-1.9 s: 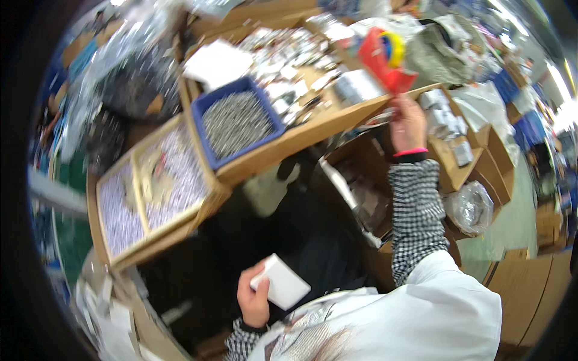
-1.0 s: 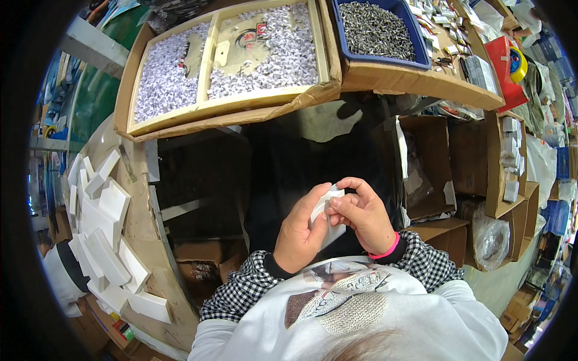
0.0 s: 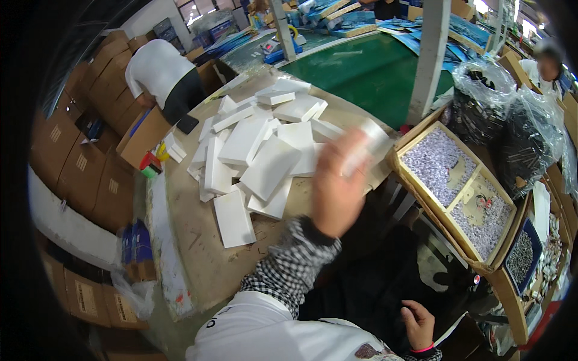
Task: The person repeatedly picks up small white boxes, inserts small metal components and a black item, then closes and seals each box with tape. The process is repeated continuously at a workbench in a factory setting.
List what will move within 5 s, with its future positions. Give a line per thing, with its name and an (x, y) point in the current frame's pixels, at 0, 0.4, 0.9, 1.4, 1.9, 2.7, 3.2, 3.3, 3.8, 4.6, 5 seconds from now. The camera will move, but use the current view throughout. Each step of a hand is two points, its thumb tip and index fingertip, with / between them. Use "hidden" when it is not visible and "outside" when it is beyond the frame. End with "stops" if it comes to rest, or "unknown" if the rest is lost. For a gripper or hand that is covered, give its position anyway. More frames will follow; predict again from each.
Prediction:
small white cardboard box: (366, 147) (346, 169) (321, 196) (321, 196) hidden hidden hidden hidden hidden hidden hidden
small white cardboard box: hidden hidden (539, 208) (545, 212) (542, 206) (570, 215) (434, 292) (430, 299) (426, 314) (416, 309) (408, 312)
small white cardboard box: (269, 168) (269, 168) (269, 168) (269, 168) (279, 143) (263, 138) hidden hidden hidden hidden hidden
small white cardboard box: (299, 147) (299, 147) (299, 147) (299, 147) (316, 148) (293, 128) hidden hidden hidden hidden hidden
small white cardboard box: (244, 140) (244, 140) (244, 140) (244, 140) (246, 149) (239, 151) hidden hidden hidden hidden hidden
left hand: (363, 161)/(360, 135) (388, 196)/(396, 189) (420, 315)/(428, 315) (392, 222)/(397, 211) (329, 177)/(324, 170) (321, 155)/(320, 146) (421, 315)/(460, 271) (421, 322)/(456, 284) (397, 335)/(431, 310) (423, 291)/(428, 299) (407, 301)/(411, 294)
right hand: (403, 310)/(404, 303) (409, 325)/(409, 316) (545, 231)/(547, 233) (556, 229)/(552, 229) (551, 226)/(549, 223) (563, 256)/(569, 243) (440, 310)/(438, 305) (434, 314)/(431, 309) (422, 330)/(437, 320) (424, 320)/(435, 303) (418, 322)/(434, 306)

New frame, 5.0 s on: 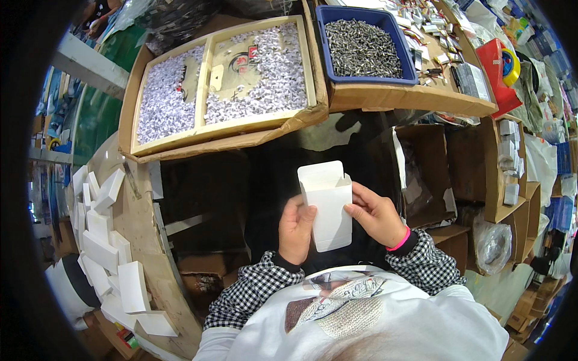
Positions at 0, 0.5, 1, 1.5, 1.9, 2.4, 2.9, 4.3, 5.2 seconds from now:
small white cardboard box: (328, 209) (337, 214) (338, 215) (337, 219) (343, 227) (349, 233) (347, 236) (343, 223) (342, 231)
left hand: (312, 204)/(312, 191) (325, 215)/(322, 191) (321, 208)/(322, 196) (321, 206)/(325, 195) (334, 215)/(335, 203) (362, 249)/(372, 193) (355, 252)/(369, 193) (337, 209)/(327, 192) (329, 210)/(327, 198)
right hand: (348, 207)/(345, 176) (353, 213)/(350, 186) (355, 202)/(353, 184) (355, 204)/(352, 192) (356, 213)/(351, 200) (361, 223)/(351, 210) (359, 224)/(348, 212) (354, 208)/(352, 186) (347, 202)/(343, 196)

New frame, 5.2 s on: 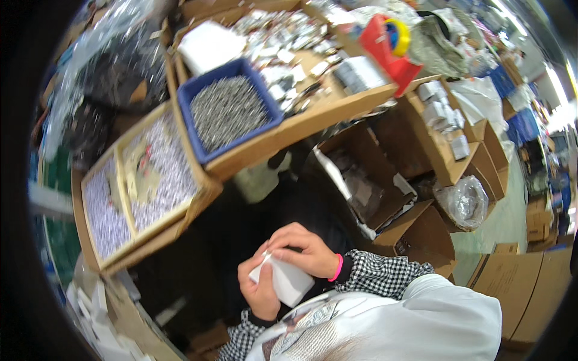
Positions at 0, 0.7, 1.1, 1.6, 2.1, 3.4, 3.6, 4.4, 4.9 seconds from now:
small white cardboard box: (286, 280) (288, 274) (280, 273) (270, 273) (266, 273) (266, 271) (265, 276) (303, 263) (306, 261)
piece of clear tape: hidden (405, 55) (414, 56) (406, 76) (384, 104) (264, 266) (259, 270) hidden hidden
right hand: (276, 256)/(270, 252) (414, 55)/(405, 52) (423, 56)/(419, 60) (413, 76)/(407, 75) (392, 103)/(387, 101) (267, 267)/(267, 252) (269, 270)/(264, 247) (287, 250)/(277, 235) (287, 253)/(277, 232)

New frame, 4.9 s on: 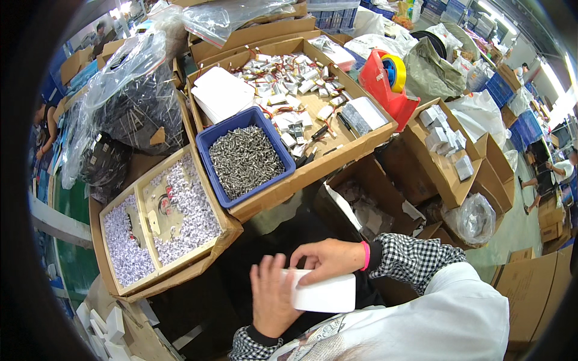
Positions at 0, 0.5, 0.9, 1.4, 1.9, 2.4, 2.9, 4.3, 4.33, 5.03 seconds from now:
small white cardboard box: (321, 291) (312, 291) (315, 299) (310, 295) (307, 294) (304, 294) (308, 295) (284, 288) (285, 289) (281, 292)
silver anti-static bag: (363, 116) (363, 116) (361, 118) (362, 116) (363, 116) (362, 117) (352, 88) (284, 196) (283, 218) (273, 286)
small silver battery with red wire: hidden hidden hidden hidden hidden hidden hidden (291, 206) (288, 227) hidden
left hand: (306, 295)/(292, 266) (328, 317)/(311, 275) (322, 323)/(321, 281) (320, 316)/(317, 281) (317, 312)/(317, 283) (314, 310)/(315, 282) (317, 311)/(317, 283) (293, 305)/(294, 276) (295, 305)/(296, 276) (301, 305)/(299, 282)
right hand: (303, 284)/(293, 266) (365, 103)/(352, 100) (365, 108)/(363, 106) (373, 111)/(374, 102) (373, 85)/(371, 88) (371, 105)/(364, 101) (352, 76)/(348, 65) (307, 192)/(289, 174) (304, 214)/(283, 196) (297, 289)/(275, 283)

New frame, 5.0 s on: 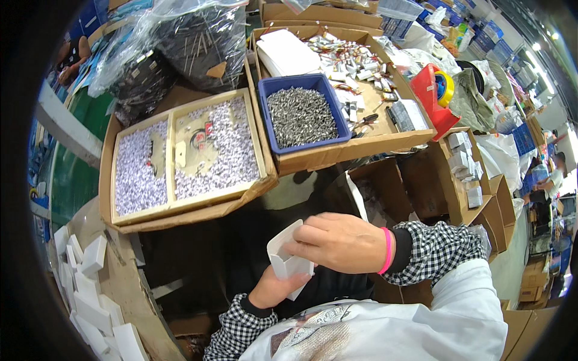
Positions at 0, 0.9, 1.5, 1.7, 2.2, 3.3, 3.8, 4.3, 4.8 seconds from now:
small white cardboard box: (291, 260) (288, 257) (290, 252) (294, 254) (284, 256) (276, 248) (263, 244) (252, 247) (233, 249)
small silver battery with red wire: hidden (300, 239) (297, 244) (295, 246) (289, 250) hidden hidden hidden hidden
small black tool with metal tip: hidden hidden (350, 142) (304, 249) hidden hidden hidden hidden hidden
left hand: (309, 276)/(310, 254) (301, 273)/(300, 242) (309, 275)/(293, 231) (314, 278)/(297, 232) (306, 281)/(291, 234) (293, 271)/(279, 231) (280, 267)/(266, 229) (268, 267)/(256, 233) (247, 265)/(243, 236)
right hand: (314, 257)/(296, 245) (363, 115)/(354, 112) (366, 144)/(361, 138) (322, 246)/(315, 238) (311, 223)/(304, 208) (214, 161)/(213, 156) (176, 144)/(172, 142) (179, 143)/(181, 139) (164, 149)/(169, 147)

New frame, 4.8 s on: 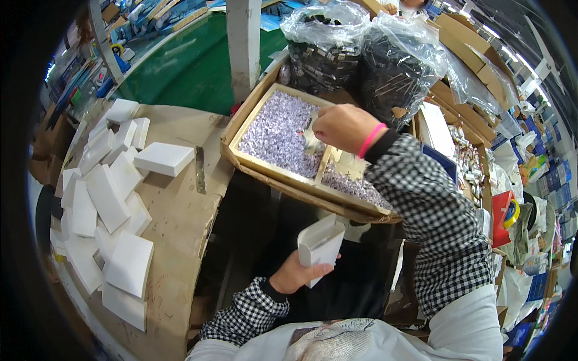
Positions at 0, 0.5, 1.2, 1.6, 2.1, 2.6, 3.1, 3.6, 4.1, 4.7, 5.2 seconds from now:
small white cardboard box: (321, 247) (337, 259) (353, 267) (350, 259) (356, 269) (357, 285) (354, 300) (353, 304) (358, 306) (357, 309) (359, 302)
left hand: (330, 267)/(333, 242) (351, 276)/(355, 253) (361, 287)/(366, 258) (359, 281)/(362, 252) (360, 281)/(363, 260) (351, 287)/(348, 261) (343, 289)/(345, 286) (347, 293)/(352, 288) (358, 304)/(361, 283) (354, 308)/(362, 290) (362, 310)/(358, 276)
right hand: (323, 133)/(325, 134) (356, 251)/(360, 240) (423, 182)/(423, 175) (433, 187)/(434, 182) (390, 259)/(393, 250) (374, 284)/(377, 274) (373, 292)/(370, 286) (369, 301)/(368, 293) (369, 299)/(369, 289) (374, 300)/(372, 292) (375, 299)/(376, 290)

